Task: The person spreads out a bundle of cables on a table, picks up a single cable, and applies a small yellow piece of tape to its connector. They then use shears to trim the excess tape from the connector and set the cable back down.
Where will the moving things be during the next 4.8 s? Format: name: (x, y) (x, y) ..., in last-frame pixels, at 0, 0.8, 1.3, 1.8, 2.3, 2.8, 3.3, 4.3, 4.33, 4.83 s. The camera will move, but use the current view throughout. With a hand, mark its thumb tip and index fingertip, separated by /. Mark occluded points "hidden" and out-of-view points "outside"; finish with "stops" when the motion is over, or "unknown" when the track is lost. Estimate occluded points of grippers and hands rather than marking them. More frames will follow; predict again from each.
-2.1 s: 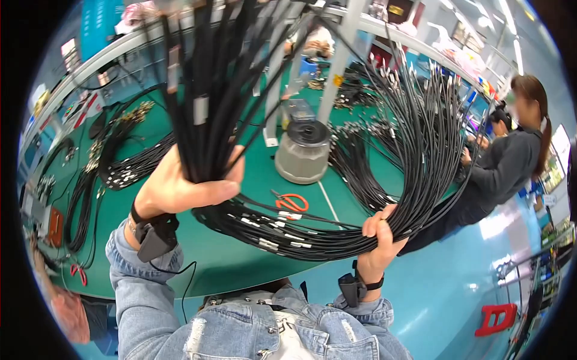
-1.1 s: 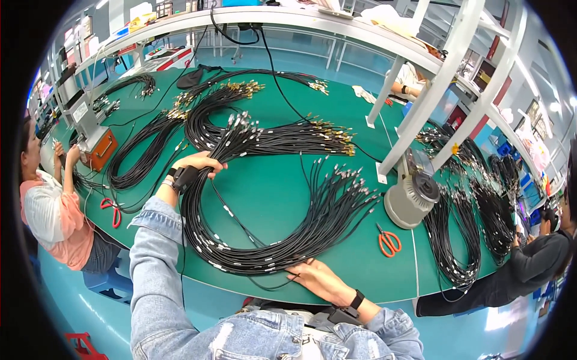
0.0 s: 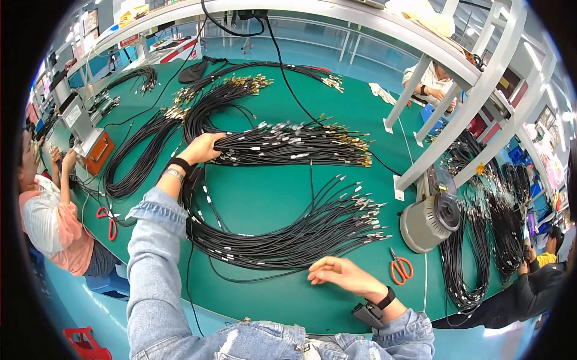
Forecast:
bundle of black cables with silver connectors: (206, 237) (210, 250) (213, 236) (200, 220) (189, 217) (183, 200) (186, 211) (184, 217) stops
left hand: (220, 151)/(225, 138) (236, 169)/(239, 161) (238, 162)/(244, 143) (252, 275)/(262, 236) (225, 260)/(231, 239) (218, 238)/(220, 218) (245, 258)/(256, 231) (323, 266)/(336, 248) (322, 264)/(334, 246) (322, 257)/(329, 241)
right hand: (318, 274)/(310, 272) (325, 257)/(319, 257) (323, 267)/(318, 261) (308, 237)/(309, 214) (294, 278)/(303, 253) (310, 245)/(323, 218) (332, 268)/(335, 235) (391, 248)/(387, 245) (389, 249)/(386, 246) (386, 252)/(386, 249)

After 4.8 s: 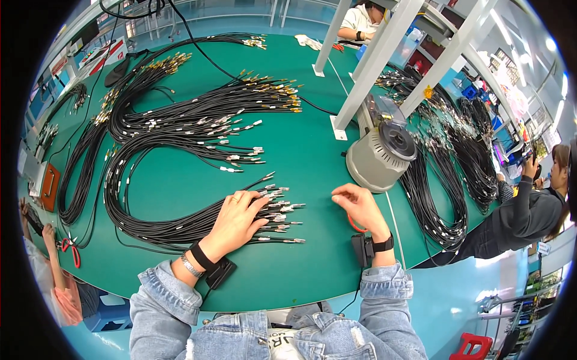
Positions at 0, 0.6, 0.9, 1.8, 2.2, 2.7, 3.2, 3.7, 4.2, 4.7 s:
small piece of yellow tape: hidden hidden hidden hidden hidden (367, 170) (276, 234) (263, 218) (268, 220) (273, 222)
right hand: (335, 200)/(335, 196) (408, 139)/(410, 132) (403, 144)/(406, 137) (383, 127)/(388, 127) (412, 135)/(408, 140) (369, 169)/(368, 169) (282, 232)/(290, 224) (282, 232)/(291, 220) (283, 223)/(276, 219) (282, 229)/(278, 221)

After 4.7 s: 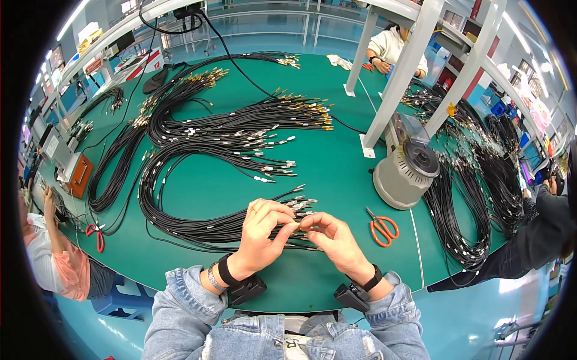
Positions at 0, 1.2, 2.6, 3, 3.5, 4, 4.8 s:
small piece of yellow tape: (298, 227) hidden (354, 200) (357, 196) (362, 197) stops
left hand: (294, 227)/(290, 224) (302, 241)/(302, 232) (287, 224)/(283, 201) (302, 213)/(301, 206) (277, 218)/(272, 213) (261, 242)/(267, 234) (320, 207)/(320, 209)
right hand: (307, 235)/(303, 227) (331, 215)/(329, 216) (361, 199)/(355, 206) (364, 195)/(358, 202) (369, 195)/(363, 203) unknown

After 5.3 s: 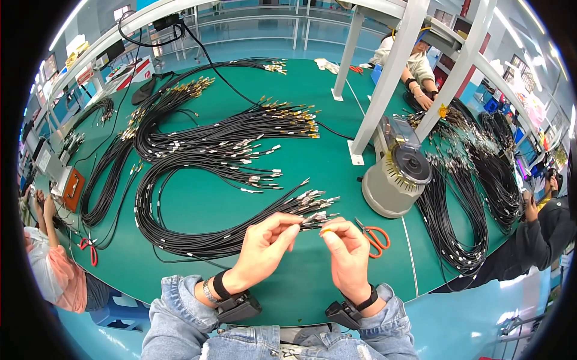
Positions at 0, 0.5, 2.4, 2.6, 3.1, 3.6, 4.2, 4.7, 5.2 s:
single black cable with silver connector: (215, 264) (203, 270) stops
small piece of yellow tape: (325, 231) hidden (282, 249) stops
left hand: (292, 228)/(299, 221) (270, 246)/(276, 244) (274, 251)/(279, 255) (276, 251)/(279, 255) (271, 245)/(273, 256) (268, 244)/(272, 254) (270, 247)/(272, 258) (273, 252)/(271, 256) (271, 252)/(274, 261)
right hand: (326, 236)/(325, 233) (285, 253)/(286, 252) stops

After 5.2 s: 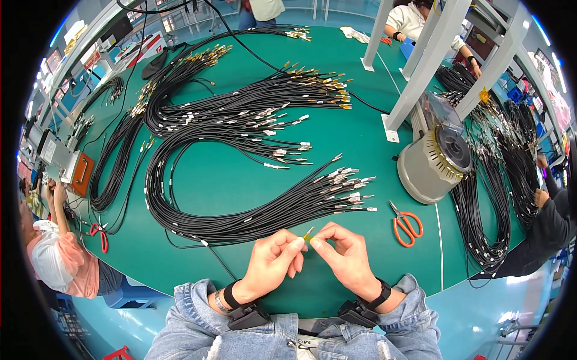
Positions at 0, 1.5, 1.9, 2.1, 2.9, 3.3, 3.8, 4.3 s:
single black cable with silver connector: (219, 259) (219, 258) (217, 261) (218, 260) (229, 267) (298, 285) stops
small piece of yellow tape: (307, 237) (310, 244) (311, 246) (310, 245) (343, 244) (346, 251) stops
left hand: (299, 241)/(302, 251) (302, 244)/(305, 266) (302, 241)/(304, 266) (303, 244)/(304, 269) (332, 262)/(329, 251) (302, 234)/(305, 222) (305, 223)/(305, 216) (303, 223)/(302, 221)
right hand: (313, 243)/(313, 243) (313, 245)/(310, 244) (316, 245)/(311, 239) (311, 251)/(307, 243) (420, 184)/(415, 178) (478, 167)/(474, 166) (483, 162)/(480, 162) (391, 197)/(385, 199)

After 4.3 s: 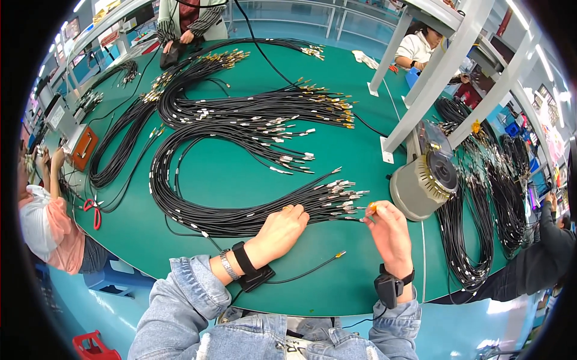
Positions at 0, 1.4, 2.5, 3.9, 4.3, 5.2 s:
small piece of yellow tape: (372, 208) (367, 207) (335, 222) stops
left hand: (299, 225)/(298, 223) (318, 227)/(313, 223) (328, 231)/(326, 213) (330, 232)/(331, 217) stops
right hand: (383, 207)/(377, 208) (374, 210)/(370, 210) (336, 227)/(339, 226) stops

